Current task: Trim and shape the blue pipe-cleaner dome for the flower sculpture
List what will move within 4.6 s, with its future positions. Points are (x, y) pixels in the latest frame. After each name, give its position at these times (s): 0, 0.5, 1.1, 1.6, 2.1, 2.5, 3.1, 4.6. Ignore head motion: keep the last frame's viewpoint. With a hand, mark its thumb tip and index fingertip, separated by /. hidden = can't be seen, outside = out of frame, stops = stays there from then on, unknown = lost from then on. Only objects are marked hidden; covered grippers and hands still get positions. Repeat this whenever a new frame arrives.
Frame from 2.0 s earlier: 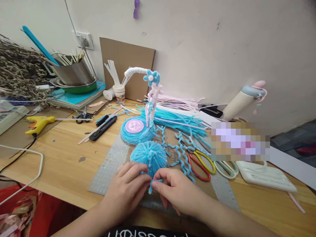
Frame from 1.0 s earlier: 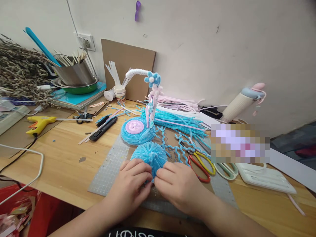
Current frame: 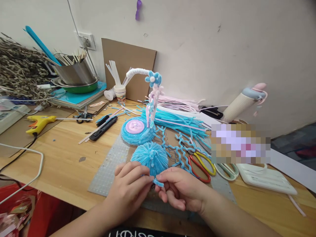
left hand: (148, 179)/(154, 182) (149, 179)/(153, 184) (151, 179)/(156, 182) (137, 174)/(137, 176) (136, 176)/(131, 171) (138, 172)/(136, 177) (139, 191)/(136, 207) (148, 172)/(139, 145)
right hand: (157, 177)/(157, 193) (155, 169)/(157, 190) (154, 182)/(159, 185) (164, 181)/(161, 188) (164, 188)/(166, 196) (172, 193)/(174, 202) (169, 196)/(164, 191) (221, 146)/(227, 147)

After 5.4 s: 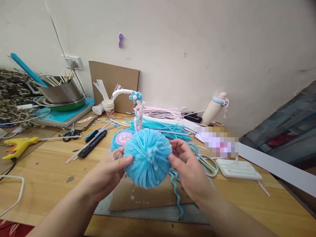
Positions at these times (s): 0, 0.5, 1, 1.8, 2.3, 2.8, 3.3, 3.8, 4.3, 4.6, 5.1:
blue pipe-cleaner dome: (148, 158) (147, 129) (153, 137) (149, 150) (148, 152) (149, 154) (150, 155) (149, 154) (149, 154) (153, 166) (152, 165)
left hand: (134, 157)/(140, 150) (134, 132)/(140, 128) (142, 143)/(146, 137) (150, 154)/(147, 136) (149, 154)/(142, 132) (146, 150)/(143, 136) (147, 151)/(144, 137) (145, 150)/(142, 136) (143, 147)/(140, 134) (151, 157)/(154, 154) (147, 154)/(150, 152)
right hand: (169, 153)/(171, 144) (168, 141)/(163, 135) (160, 149)/(159, 137) (160, 147)/(155, 142) (157, 151)/(150, 146) (153, 156)/(149, 153) (154, 154)/(151, 153) (159, 147)/(152, 150) (157, 149)/(151, 147) (159, 155)/(152, 154) (157, 156)/(150, 153)

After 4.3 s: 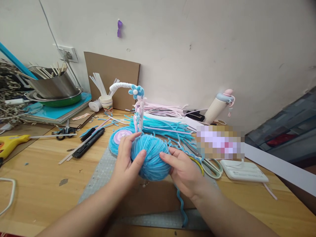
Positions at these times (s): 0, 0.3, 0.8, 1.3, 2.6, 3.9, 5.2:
blue pipe-cleaner dome: (151, 157) (156, 172) (154, 171) (155, 183) (152, 156) (155, 166) (147, 156)
left hand: (144, 149)/(140, 134) (153, 161)/(157, 157) (149, 157)/(152, 154) (156, 179)/(160, 169) (150, 159)/(156, 145) (147, 155)/(158, 150) (126, 135)/(137, 126)
right hand: (160, 152)/(153, 149) (163, 159)/(155, 157) (162, 161)/(153, 156) (161, 182)/(150, 171) (153, 171)/(156, 140) (161, 180)/(152, 148) (168, 141)/(142, 149)

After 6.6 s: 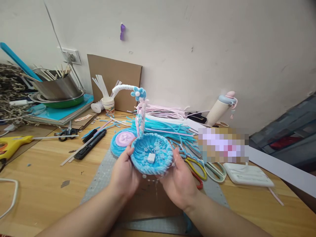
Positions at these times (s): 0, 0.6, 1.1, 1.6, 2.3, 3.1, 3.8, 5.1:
blue pipe-cleaner dome: (152, 155) (159, 172) (157, 169) (155, 162) (153, 173) (156, 152) (154, 161) (151, 167)
left hand: (138, 148)/(140, 137) (142, 152)/(145, 142) (138, 145)/(146, 140) (140, 145)/(145, 139) (142, 152)/(143, 155) (141, 145)/(143, 146) (141, 148)/(138, 156) (142, 147)/(144, 143)
right hand: (177, 144)/(164, 138) (175, 150)/(168, 141) (176, 147)/(168, 140) (174, 144)/(154, 144) (166, 148)/(150, 153) (155, 166)/(155, 149) (149, 185)/(160, 146) (156, 170)/(154, 150)

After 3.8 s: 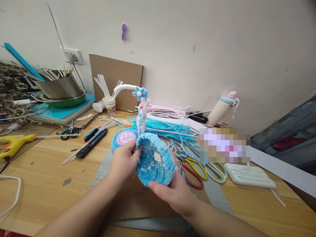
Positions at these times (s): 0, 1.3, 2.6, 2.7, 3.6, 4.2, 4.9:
blue pipe-cleaner dome: (155, 160) (152, 166) (157, 157) (156, 158) (156, 159) (153, 162) (162, 151)
left hand: (142, 147)/(139, 156) (143, 146)/(145, 142) (142, 154)/(139, 160) (142, 154)/(139, 161) (142, 147)/(140, 152) (142, 147)/(141, 145) (140, 139)/(142, 137)
right hand: (150, 183)/(161, 146) (157, 169)/(155, 149) (159, 163)/(167, 142) (158, 165)/(165, 143) (159, 161)/(160, 145) (159, 159)/(155, 145) (175, 144)/(165, 136)

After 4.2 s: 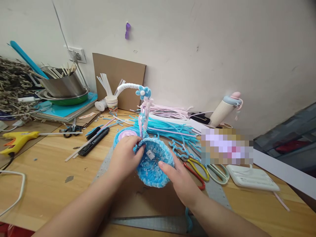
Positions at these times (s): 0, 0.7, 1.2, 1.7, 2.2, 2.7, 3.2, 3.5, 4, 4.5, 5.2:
blue pipe-cleaner dome: (155, 162) (164, 151) (176, 141) (171, 151) (227, 123) (208, 124) (215, 125) (220, 125) (209, 126) (196, 134) (192, 137)
left hand: (143, 146)/(143, 145) (142, 139)/(143, 136) (151, 156)/(153, 157) (159, 170)/(166, 170) (186, 197)/(189, 186) (201, 138)/(196, 134) (193, 147)/(195, 162) (210, 230)/(220, 195) (223, 231)/(246, 225) outside/(234, 236) (185, 175)/(204, 137)
right hand: (161, 159)/(157, 145) (178, 144)/(167, 135) (174, 152)/(190, 128) (180, 145)/(178, 136) (246, 124)/(258, 109) (227, 131)/(240, 116) unknown

